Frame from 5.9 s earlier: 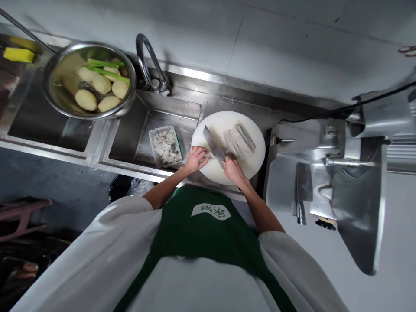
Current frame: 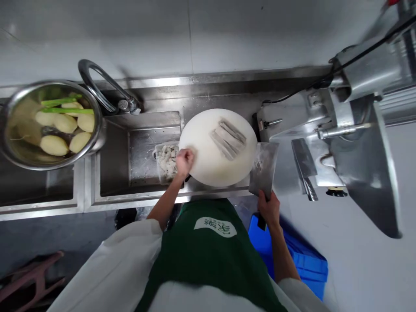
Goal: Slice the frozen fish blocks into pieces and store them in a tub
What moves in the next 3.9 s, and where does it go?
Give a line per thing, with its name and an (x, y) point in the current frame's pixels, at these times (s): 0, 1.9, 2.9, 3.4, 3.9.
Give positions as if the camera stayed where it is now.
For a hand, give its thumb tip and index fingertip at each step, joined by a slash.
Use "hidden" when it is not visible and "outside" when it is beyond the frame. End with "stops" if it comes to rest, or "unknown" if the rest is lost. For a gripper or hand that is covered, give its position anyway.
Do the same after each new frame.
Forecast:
steel cleaver: (263, 172) (265, 174) (262, 161) (255, 164) (224, 161)
frozen fish strip: (222, 146) hidden (220, 160) (218, 164) (207, 161)
right hand: (260, 190)/(260, 193) (263, 192)/(261, 193) (265, 182)/(264, 183) (262, 185)/(263, 186) (237, 178)/(239, 178)

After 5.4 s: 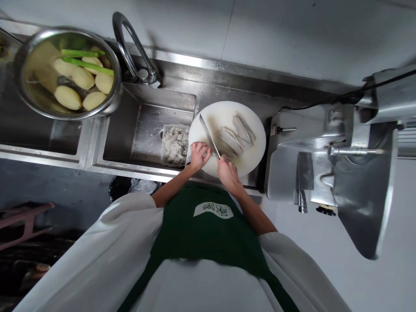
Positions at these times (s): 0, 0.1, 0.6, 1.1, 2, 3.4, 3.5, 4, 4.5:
steel cleaver: (210, 138) (209, 140) (215, 132) (233, 137) (268, 146) (258, 164) (257, 164) (250, 159) (249, 161)
frozen fish strip: (202, 151) (204, 151) (202, 148) (203, 148) (223, 146) (173, 140) (172, 139) hidden hidden
left hand: (209, 149)/(209, 150) (210, 150)/(211, 150) (202, 144)/(199, 143) (206, 149)/(207, 148) (231, 154)/(227, 148) (181, 138)/(178, 140) (181, 138)/(177, 138) (175, 156)/(175, 146) (174, 149)/(171, 144)

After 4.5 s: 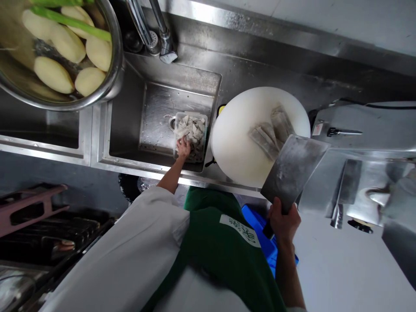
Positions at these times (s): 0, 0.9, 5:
steel cleaver: (292, 174) (289, 174) (282, 175)
right hand: (274, 197)/(275, 206) (270, 198)/(272, 205) (264, 199)/(267, 206)

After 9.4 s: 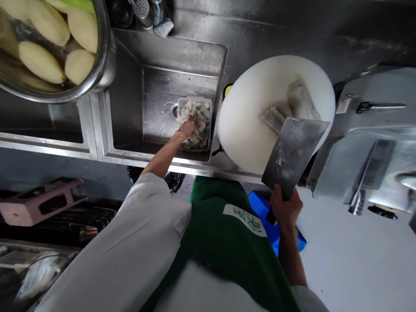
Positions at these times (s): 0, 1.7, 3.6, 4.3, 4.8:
steel cleaver: (293, 159) (294, 158) (286, 158) (302, 180) (315, 180)
frozen fish strip: (281, 114) (281, 114) (281, 114) (298, 123) (319, 122)
left hand: (196, 128)/(198, 118) (197, 124)/(198, 125) (199, 121)/(197, 111) (285, 119)/(293, 106) (301, 115)/(300, 115)
right hand: (275, 184)/(276, 191) (275, 183)/(278, 190) (272, 183)/(273, 189) (292, 204)/(288, 204) (304, 204)/(296, 202)

